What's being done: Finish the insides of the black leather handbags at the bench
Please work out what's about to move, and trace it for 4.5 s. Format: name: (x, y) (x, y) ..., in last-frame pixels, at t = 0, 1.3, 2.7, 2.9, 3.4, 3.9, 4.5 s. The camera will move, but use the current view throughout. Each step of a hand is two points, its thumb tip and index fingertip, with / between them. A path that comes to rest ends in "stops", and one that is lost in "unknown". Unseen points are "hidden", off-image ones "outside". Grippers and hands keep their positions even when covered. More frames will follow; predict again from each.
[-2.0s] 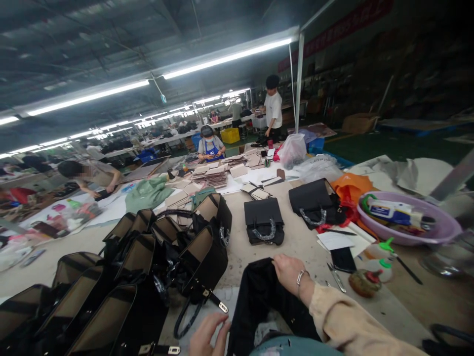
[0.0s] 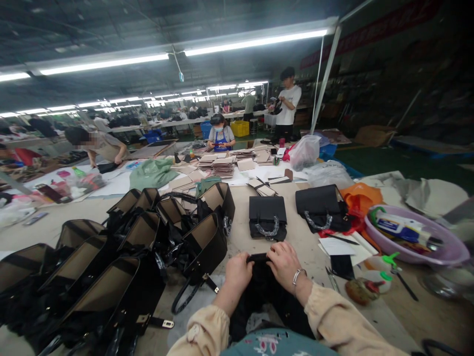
right hand: (269, 260)/(269, 259) (266, 260)/(264, 265) (260, 258)/(260, 260) (260, 257)/(261, 260) (260, 257)/(263, 260) (260, 257)/(263, 259) (266, 260)/(266, 257)

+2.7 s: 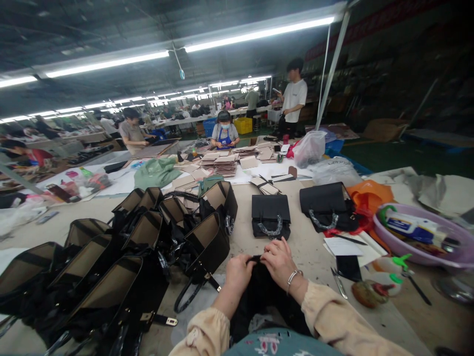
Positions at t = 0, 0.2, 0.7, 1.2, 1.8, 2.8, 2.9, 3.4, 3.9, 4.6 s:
left hand: (252, 262)/(253, 260) (253, 260)/(254, 260) (254, 260)/(253, 261) (253, 258)/(254, 260) (252, 258)/(252, 263) (253, 259)/(253, 264) (253, 259)/(253, 264) (255, 259)/(254, 257) (260, 256)/(261, 257) (261, 256)/(261, 258)
right hand: (262, 258)/(262, 261) (262, 258)/(263, 260) (262, 258)/(265, 261) (262, 257)/(265, 260) (268, 261)/(268, 258) (268, 255)/(268, 258) (268, 255)/(268, 258) (267, 254)/(268, 256) (268, 254)/(269, 256) (271, 253)/(272, 255)

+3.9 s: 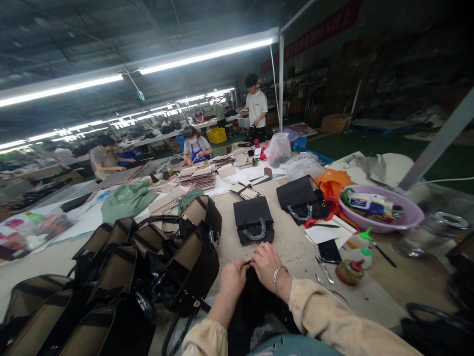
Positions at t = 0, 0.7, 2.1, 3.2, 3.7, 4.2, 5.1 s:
black leather handbag with loose lining: (257, 303) (258, 300) (264, 298) (267, 298) stops
left hand: (246, 266)/(248, 267) (247, 266)/(248, 268) (249, 262)/(250, 266) (253, 261)/(255, 265) (254, 260)/(254, 265) (258, 264)/(256, 262) (256, 258)/(257, 262)
right hand: (253, 262)/(254, 264) (255, 261)/(257, 263) (261, 259)/(258, 258) (263, 259)/(258, 258) (263, 257)/(259, 259) (267, 264)/(263, 265) (264, 259)/(262, 257)

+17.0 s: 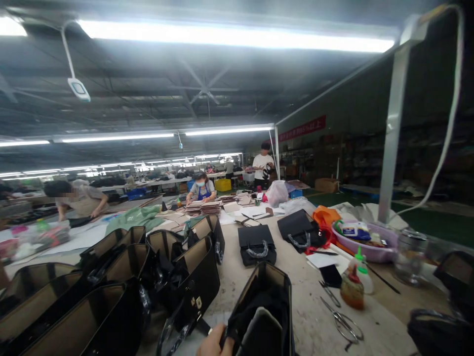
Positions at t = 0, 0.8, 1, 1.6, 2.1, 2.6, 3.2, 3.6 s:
black leather handbag with loose lining: hidden (267, 322) (268, 333) (263, 335) (264, 332) stops

